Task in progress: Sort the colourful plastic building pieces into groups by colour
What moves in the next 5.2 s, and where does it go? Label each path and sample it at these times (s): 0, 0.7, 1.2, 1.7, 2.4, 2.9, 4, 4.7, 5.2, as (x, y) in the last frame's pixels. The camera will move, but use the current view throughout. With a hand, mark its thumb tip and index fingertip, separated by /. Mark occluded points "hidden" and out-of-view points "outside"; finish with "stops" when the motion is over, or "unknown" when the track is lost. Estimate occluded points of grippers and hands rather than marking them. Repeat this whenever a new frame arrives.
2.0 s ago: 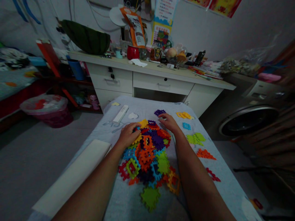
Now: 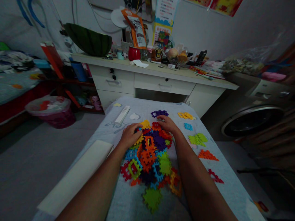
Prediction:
red window square piece: (156, 126) (159, 122) (180, 136) (215, 173) (217, 180) (220, 183) stops
left hand: (140, 131)/(143, 128) (140, 131)/(142, 127) (140, 131)/(142, 129) (142, 133)/(142, 131) (144, 131)/(142, 126) (143, 136)/(142, 128) (139, 143)/(139, 138) stops
right hand: (159, 122)/(156, 119) (163, 121)/(161, 124) (182, 129)/(180, 131) (218, 166)/(213, 164) (213, 182)/(210, 176) (209, 160)/(202, 150) (195, 139)/(192, 132) (196, 134)/(194, 129) (196, 145)/(193, 135)

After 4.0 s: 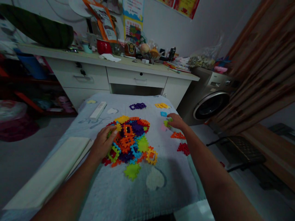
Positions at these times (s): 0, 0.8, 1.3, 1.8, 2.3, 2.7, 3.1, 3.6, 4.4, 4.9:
orange square piece: (144, 123) (144, 123) (144, 123) (144, 123) (144, 124) (154, 122) (173, 134) (173, 137) stops
right hand: (168, 123)/(166, 118) (169, 119)/(168, 115) (170, 127)/(168, 120) (162, 126)/(162, 117) (149, 127)/(145, 124) (156, 126)/(155, 124) (175, 138)/(173, 134) (180, 146)/(179, 141) (175, 130)/(173, 124) (173, 125)/(170, 120)

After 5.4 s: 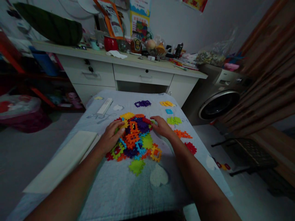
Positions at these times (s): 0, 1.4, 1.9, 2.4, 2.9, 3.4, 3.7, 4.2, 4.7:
red solid piece: (152, 123) (189, 149) (190, 150) (190, 150) (190, 150) (190, 150) (190, 150) hidden hidden
red open-frame piece: hidden (151, 124) (151, 124) (151, 124) (157, 127) (159, 130) (178, 135) (191, 148) (189, 149)
right hand: (152, 125)/(149, 119) (193, 152)/(186, 141) (158, 130)/(155, 126) (154, 127)/(153, 124) (161, 129)/(157, 127) (161, 133)/(158, 128) (182, 140)/(175, 129) (199, 153)/(190, 141) (193, 152)/(185, 143)

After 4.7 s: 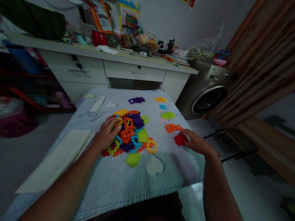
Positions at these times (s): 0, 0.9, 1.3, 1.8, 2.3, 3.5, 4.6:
lime green small piece: (144, 118) (144, 119) (150, 117) (164, 114) (171, 115) hidden hidden
lime green arched piece: (146, 120) (146, 120) (146, 120) (146, 120) (146, 120) (166, 115) (167, 115)
left hand: (120, 126)/(121, 121) (125, 133)/(123, 121) (125, 131)/(123, 121) (124, 131)/(123, 121) (124, 131)/(123, 121) (123, 131)/(120, 122) (118, 127)/(117, 120)
right hand: (186, 142)/(179, 135) (147, 125)/(143, 117) (156, 117)/(154, 118) (168, 112)/(167, 111) (156, 116)/(154, 112) (172, 116)/(168, 111) (143, 164)/(147, 131)

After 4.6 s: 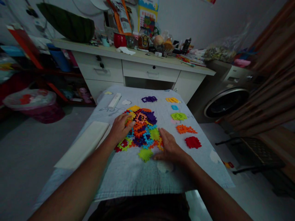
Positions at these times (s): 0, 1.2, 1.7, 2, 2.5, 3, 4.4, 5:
purple solid square piece: (151, 118) (151, 118) (149, 113) (155, 103) (154, 99) (152, 100) stops
orange lattice piece: hidden hidden (145, 109) (145, 109) (145, 109) (145, 109) (146, 108) (151, 99)
left hand: (133, 123)/(132, 117) (129, 118)/(128, 115) stops
right hand: (154, 160)/(159, 130) (143, 134)/(139, 124) (148, 117)/(151, 112) (154, 106)/(156, 103) (156, 102)/(158, 99) (157, 103)/(155, 100) (148, 111)/(147, 107) (153, 105)/(150, 97)

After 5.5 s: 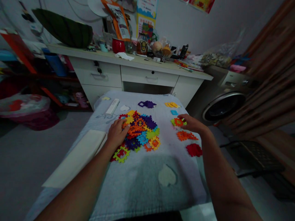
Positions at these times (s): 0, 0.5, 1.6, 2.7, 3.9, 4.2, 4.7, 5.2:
orange lattice piece: (179, 122) (190, 134) stops
purple square piece: (150, 123) (150, 123) (156, 116) (154, 104) (149, 102) stops
right hand: (181, 127)/(177, 119) (195, 138)/(188, 130) (156, 120)/(155, 119) (157, 106)/(158, 104) (149, 118)/(148, 117) (151, 114)/(149, 113) (150, 111)/(149, 110) (151, 112)/(150, 111)

